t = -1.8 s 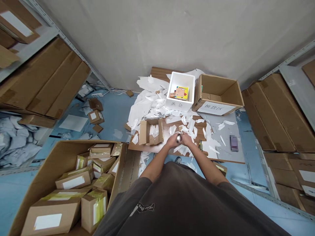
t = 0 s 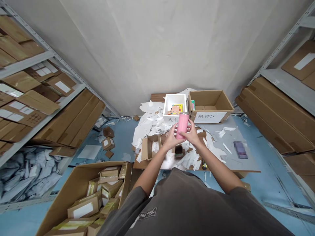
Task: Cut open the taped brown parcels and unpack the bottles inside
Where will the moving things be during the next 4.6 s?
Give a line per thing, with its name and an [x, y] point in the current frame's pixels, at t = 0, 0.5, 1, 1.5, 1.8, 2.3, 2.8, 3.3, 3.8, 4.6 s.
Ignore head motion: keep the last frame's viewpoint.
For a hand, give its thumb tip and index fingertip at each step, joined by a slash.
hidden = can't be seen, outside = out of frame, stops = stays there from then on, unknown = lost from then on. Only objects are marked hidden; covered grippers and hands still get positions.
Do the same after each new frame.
pink bottle: [183, 126] [179, 127] [178, 126] [179, 125] [179, 126] [179, 129] [180, 134] [179, 143] [180, 147] [179, 150]
left hand: [185, 139]/[176, 122] [182, 141]/[173, 120] [183, 140]/[173, 120] [182, 140]/[173, 121] [183, 141]/[173, 122] [182, 142]/[173, 124] [180, 143]/[175, 127] [181, 140]/[178, 129] [181, 146]/[178, 135] [174, 146]/[173, 146]
right hand: [180, 132]/[186, 119] [179, 134]/[183, 119] [177, 135]/[182, 120] [178, 134]/[184, 120] [178, 134]/[183, 119] [178, 137]/[182, 122] [179, 141]/[184, 125] [178, 153]/[182, 138] [178, 156]/[179, 143] [177, 156]/[179, 145]

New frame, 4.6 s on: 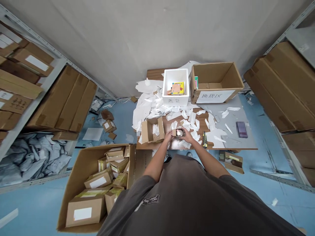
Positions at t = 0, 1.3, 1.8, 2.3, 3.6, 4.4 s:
green bottle carton: [179, 134] [178, 135] [178, 134] [179, 131] [211, 83] [203, 82]
left hand: [175, 129]/[174, 129] [179, 138]/[172, 132] [178, 141]/[172, 131] [180, 133]/[175, 125] [211, 91]/[205, 81] [198, 82]/[193, 74]

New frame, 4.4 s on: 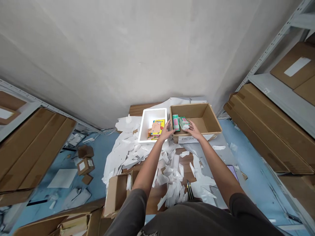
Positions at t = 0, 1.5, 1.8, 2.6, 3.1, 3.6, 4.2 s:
green bottle carton: [184, 123] [192, 123] [192, 123] [192, 123] [192, 123] [192, 123] hidden
small open cardboard box: [121, 192] [129, 190] [142, 185] outside [234, 225] [234, 225] hidden
left hand: [175, 131]/[170, 120] [127, 211]/[127, 210] [139, 209]/[140, 208] outside outside outside/[217, 224] outside
right hand: [185, 129]/[188, 120] [134, 209]/[133, 208] [148, 209]/[149, 207] outside outside outside/[244, 228] outside

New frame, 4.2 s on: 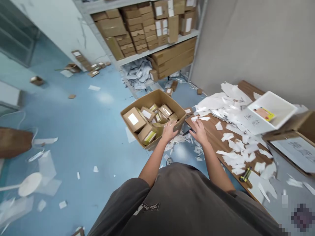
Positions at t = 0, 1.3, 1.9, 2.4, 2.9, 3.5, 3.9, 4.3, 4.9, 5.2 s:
small taped brown parcel: hidden [164, 106] [163, 107] [161, 109] [167, 114] [164, 114] [162, 104] [202, 110] [228, 134] [228, 134]
left hand: [177, 131]/[177, 121] [166, 112]/[161, 105] [166, 114]/[164, 107] [164, 115]/[161, 110] [168, 122]/[164, 111] [166, 120]/[161, 111] [163, 117]/[161, 103] [197, 120]/[205, 106] [220, 138]/[233, 131] [220, 138]/[229, 131]
right hand: [190, 130]/[191, 121] [167, 109]/[164, 102] [168, 111]/[163, 103] [165, 112]/[160, 108] [172, 118]/[166, 115] [170, 117]/[162, 114] [170, 113]/[160, 106] [203, 120]/[202, 109] [224, 143]/[229, 132] [222, 142]/[231, 135]

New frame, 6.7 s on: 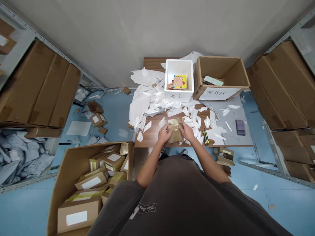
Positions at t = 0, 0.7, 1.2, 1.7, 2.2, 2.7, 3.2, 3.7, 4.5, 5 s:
small taped brown parcel: [175, 130] [175, 128] [172, 127] [174, 130] [174, 127] [173, 124] [174, 125] stops
yellow and black utility knife: [205, 136] [205, 136] [205, 136] [205, 136] [205, 136] [205, 136] [205, 136] [205, 133] [178, 123] [175, 124]
left hand: [171, 130]/[170, 123] [173, 135]/[173, 128] [170, 128]/[166, 120] [169, 125]/[167, 121] [171, 137]/[168, 126] [172, 127]/[165, 118] unknown

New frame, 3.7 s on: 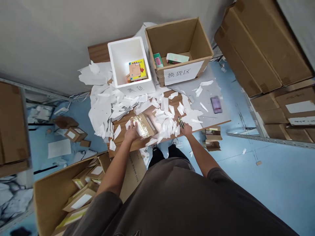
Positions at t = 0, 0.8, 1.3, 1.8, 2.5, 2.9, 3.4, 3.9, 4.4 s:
small taped brown parcel: [144, 126] [142, 127] [142, 127] [143, 128] [144, 128] [144, 128] [140, 131] stops
yellow and black utility knife: [181, 123] [143, 124] [142, 124] [143, 132] [147, 142] [162, 130] [151, 124] [150, 125] [155, 138]
right hand: [181, 127]/[183, 123] [143, 127]/[143, 118] [143, 128]/[143, 119] [145, 140]/[146, 129] [152, 147]/[151, 139] [158, 135]/[163, 125] [149, 131]/[152, 121] [149, 130]/[152, 123] [155, 138]/[156, 137]

